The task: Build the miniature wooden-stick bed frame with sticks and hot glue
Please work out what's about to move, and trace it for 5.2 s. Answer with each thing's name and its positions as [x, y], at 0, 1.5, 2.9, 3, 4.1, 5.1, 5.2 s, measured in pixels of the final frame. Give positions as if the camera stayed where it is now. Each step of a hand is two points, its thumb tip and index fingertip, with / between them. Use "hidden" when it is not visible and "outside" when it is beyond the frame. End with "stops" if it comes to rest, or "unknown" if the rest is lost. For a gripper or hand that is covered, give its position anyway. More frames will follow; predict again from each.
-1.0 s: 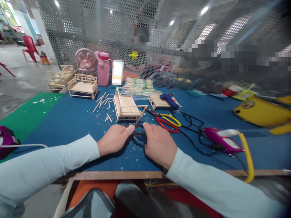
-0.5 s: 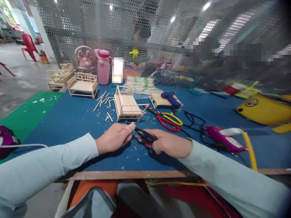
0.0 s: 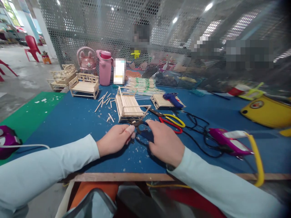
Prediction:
dark blue-handled cutting pliers: [144, 133] [164, 123] stops
red and yellow-handled scissors: [167, 120] [164, 117] hidden hidden [159, 151] [168, 146] [166, 146]
short wooden stick: [134, 124] [134, 125] [130, 122] [131, 122] [135, 130] [128, 131] [129, 134]
left hand: [156, 126]/[151, 138] [154, 128]/[150, 138] [156, 126]/[150, 135] [156, 126]/[150, 135] [157, 133]/[147, 141] [152, 134]/[143, 138] [152, 136]/[142, 137]
right hand: [172, 140]/[164, 125] [188, 125]/[184, 123] unknown

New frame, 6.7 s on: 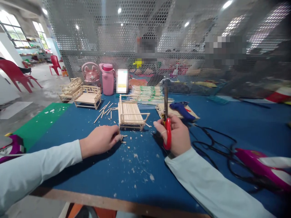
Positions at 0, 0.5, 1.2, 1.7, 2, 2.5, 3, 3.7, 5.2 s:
red and yellow-handled scissors: [166, 121] [164, 122] [166, 122] [166, 121] [167, 122] [171, 120] [170, 120] [175, 138] [152, 136]
thin wooden stick: [109, 129] [109, 129] [109, 129] [109, 129] [109, 129] [110, 131] [100, 124] [103, 132] [125, 133]
left hand: [141, 136]/[138, 138] [136, 135]/[142, 132] [135, 121]/[147, 131] [117, 110]/[121, 112] [121, 121]/[127, 120] [129, 129]/[131, 133] [121, 122]/[125, 117] [125, 131]/[126, 130] [124, 118]/[127, 114]
right hand: [173, 122]/[179, 115] [171, 123]/[177, 116] [171, 124]/[177, 115] [170, 123]/[177, 116] [172, 123]/[179, 117] [175, 120]/[182, 114] [175, 120]/[182, 113] [193, 139]/[194, 133] [152, 129]/[163, 140]

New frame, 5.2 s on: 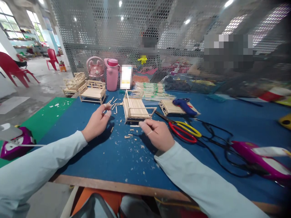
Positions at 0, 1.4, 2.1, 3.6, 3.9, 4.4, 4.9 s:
dark blue-handled cutting pliers: hidden hidden [173, 134] [153, 144] [153, 143] [151, 144] [146, 142]
thin wooden stick: [135, 126] [139, 129] [134, 130] [135, 129] [135, 129] [132, 131] [131, 130]
left hand: [132, 112]/[134, 109] [157, 133]/[152, 142] [157, 135]/[160, 143] [156, 133]/[157, 144] [156, 134]/[156, 145] [159, 135]/[159, 142] [155, 132]/[147, 145]
right hand: [160, 123]/[170, 133] [169, 125]/[170, 132] [199, 139]/[196, 129] [186, 158]/[164, 133] [185, 157]/[164, 132] [183, 157]/[163, 134] [174, 148]/[166, 133]

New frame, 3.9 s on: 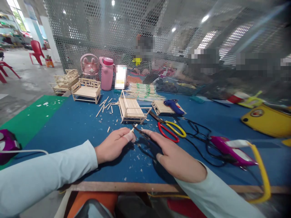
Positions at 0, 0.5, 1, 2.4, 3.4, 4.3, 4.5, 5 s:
dark blue-handled cutting pliers: [149, 142] [148, 143] [142, 141] [146, 139] [145, 140] [140, 140] [140, 140] [140, 137]
thin wooden stick: [134, 129] [130, 131] [129, 130] [128, 125] [130, 127] [129, 129] [128, 128] [128, 127]
left hand: [153, 133]/[153, 143] [156, 134]/[156, 141] [152, 131]/[144, 144] [150, 128]/[150, 137] [151, 131]/[149, 142] [154, 130]/[142, 140] [153, 129]/[142, 140] [152, 126]/[142, 140]
right hand: [180, 154]/[160, 131] [178, 154]/[159, 133] [169, 146]/[161, 131] [178, 151]/[160, 129] [177, 151]/[158, 132] [168, 143]/[159, 131] [168, 140]/[161, 130] [169, 134]/[163, 124]

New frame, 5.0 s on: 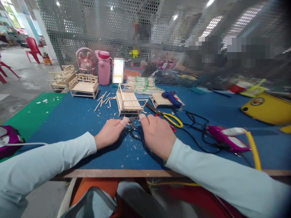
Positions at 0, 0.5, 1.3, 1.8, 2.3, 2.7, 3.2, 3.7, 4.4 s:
dark blue-handled cutting pliers: [139, 130] [140, 131] [155, 125] [167, 122] stops
tiny cut wooden peg: hidden hidden hidden hidden [129, 126] [130, 118] [129, 108] stops
left hand: [149, 118]/[140, 132] [144, 124]/[144, 128] [136, 115]/[140, 115] [133, 107]/[134, 111] [140, 112]/[143, 107] [138, 112]/[139, 104] [145, 111]/[146, 110] [145, 109]/[146, 110] [146, 108]/[147, 110]
right hand: [166, 126]/[161, 116] [172, 137]/[161, 124] [170, 128]/[177, 121] [161, 133]/[158, 134] [150, 124]/[148, 127] [150, 116]/[149, 121] [153, 110]/[151, 111] [150, 109]/[150, 109] [148, 109]/[144, 106]

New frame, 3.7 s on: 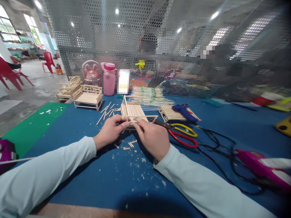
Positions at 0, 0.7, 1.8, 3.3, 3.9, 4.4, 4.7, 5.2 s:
right hand: [154, 123]/[154, 123] [152, 124]/[148, 120] [153, 123]/[150, 121] [158, 128]/[155, 126] [155, 121]/[151, 121] [151, 121]/[148, 123] stops

